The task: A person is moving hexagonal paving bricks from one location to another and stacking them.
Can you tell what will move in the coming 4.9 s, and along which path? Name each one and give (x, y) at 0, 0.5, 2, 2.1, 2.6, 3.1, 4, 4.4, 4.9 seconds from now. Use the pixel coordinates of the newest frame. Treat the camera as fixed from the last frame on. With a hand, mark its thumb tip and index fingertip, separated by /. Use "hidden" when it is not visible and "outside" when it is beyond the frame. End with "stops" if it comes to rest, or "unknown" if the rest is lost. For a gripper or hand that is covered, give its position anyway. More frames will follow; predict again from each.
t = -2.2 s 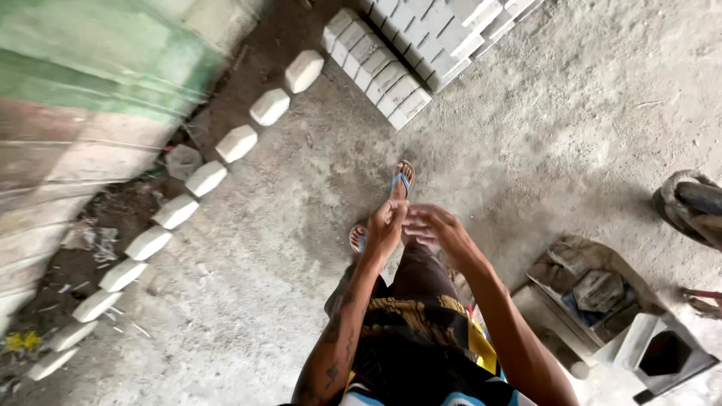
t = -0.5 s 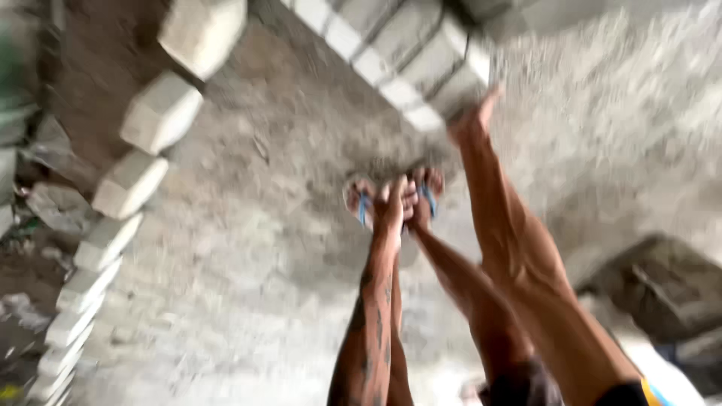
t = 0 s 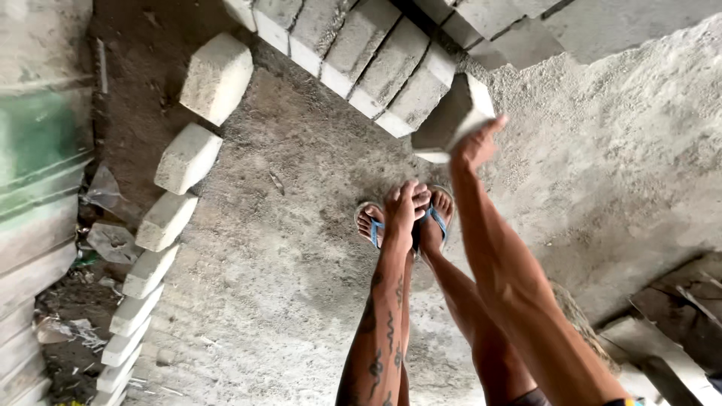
gray hexagonal paving brick: (453, 118) (463, 142) outside outside outside outside outside outside outside
left hand: (414, 179)/(417, 181) (399, 195)/(398, 193) outside outside outside outside outside outside outside
right hand: (495, 115)/(487, 102) (462, 138)/(506, 148) outside outside outside outside outside outside outside

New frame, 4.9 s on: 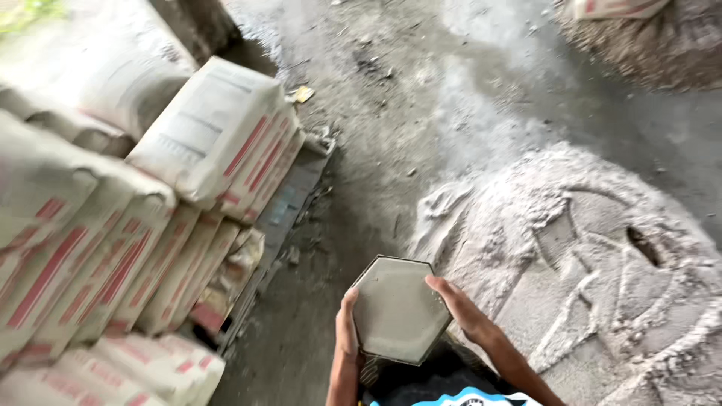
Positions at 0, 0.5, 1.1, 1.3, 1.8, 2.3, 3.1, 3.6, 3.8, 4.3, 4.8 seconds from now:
gray hexagonal paving brick: (399, 309) (386, 128) outside outside outside outside outside outside outside outside outside
left hand: (354, 293)/(372, 286) (354, 100)/(367, 112) outside outside outside outside outside outside outside outside outside
right hand: (432, 280)/(426, 279) (416, 104)/(405, 122) outside outside outside outside outside outside outside outside outside

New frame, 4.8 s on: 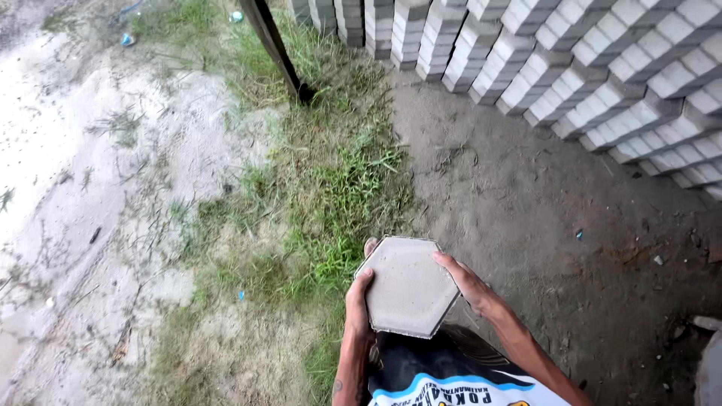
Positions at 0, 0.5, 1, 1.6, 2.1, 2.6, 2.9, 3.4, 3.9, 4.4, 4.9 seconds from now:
gray hexagonal paving brick: (407, 285) (382, 107) outside outside outside outside outside outside outside outside outside
left hand: (370, 267)/(379, 264) (352, 93)/(354, 113) outside outside outside outside outside outside outside outside outside
right hand: (440, 250)/(432, 249) (407, 66)/(405, 85) outside outside outside outside outside outside outside outside outside

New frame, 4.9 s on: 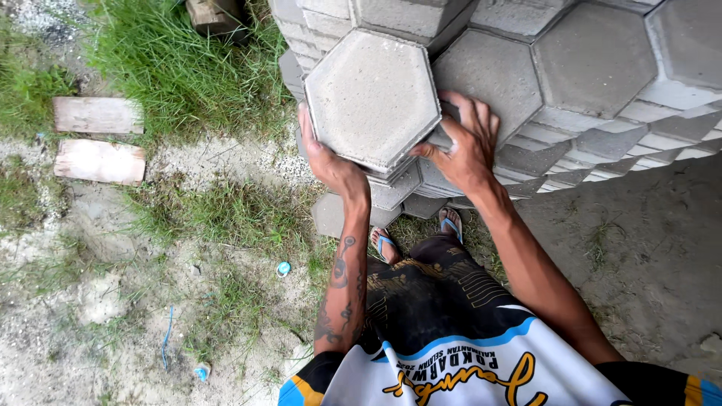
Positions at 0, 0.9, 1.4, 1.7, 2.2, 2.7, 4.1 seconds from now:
left hand: (315, 154)/(298, 116) outside outside outside outside outside outside
right hand: (410, 152)/(433, 121) outside outside outside outside outside outside

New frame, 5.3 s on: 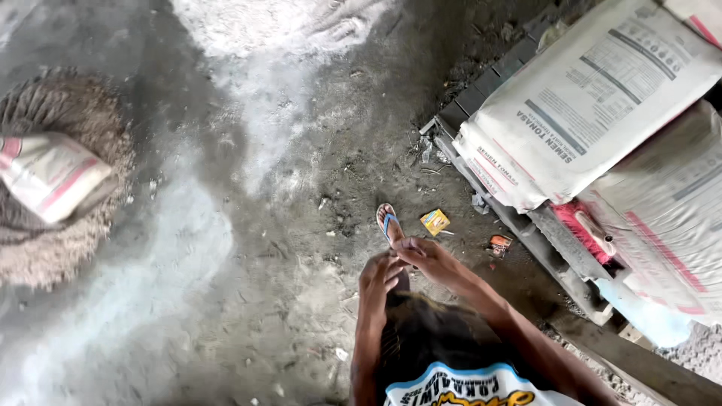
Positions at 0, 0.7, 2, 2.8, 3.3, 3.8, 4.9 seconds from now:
left hand: (384, 260)/(389, 257) outside outside outside outside outside outside
right hand: (399, 255)/(394, 259) outside outside outside outside outside outside

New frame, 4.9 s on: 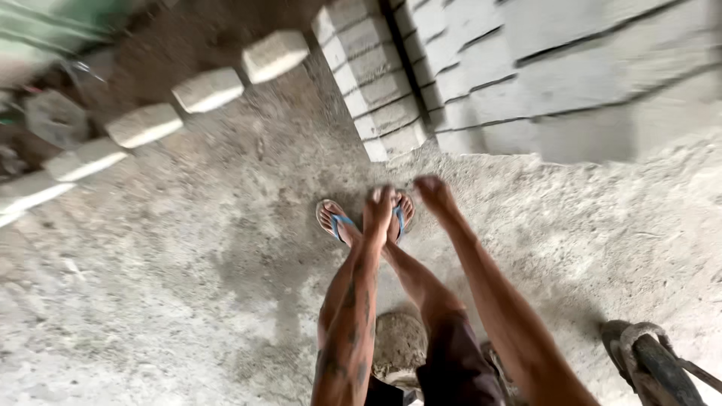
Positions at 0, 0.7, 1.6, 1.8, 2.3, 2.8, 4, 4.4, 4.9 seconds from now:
gray hexagonal paving brick: (395, 142) (393, 171) outside outside outside outside outside outside outside
left hand: (389, 188)/(385, 190) (373, 167)/(368, 171) outside outside outside outside outside outside outside
right hand: (413, 180)/(414, 181) (405, 148)/(409, 161) outside outside outside outside outside outside outside

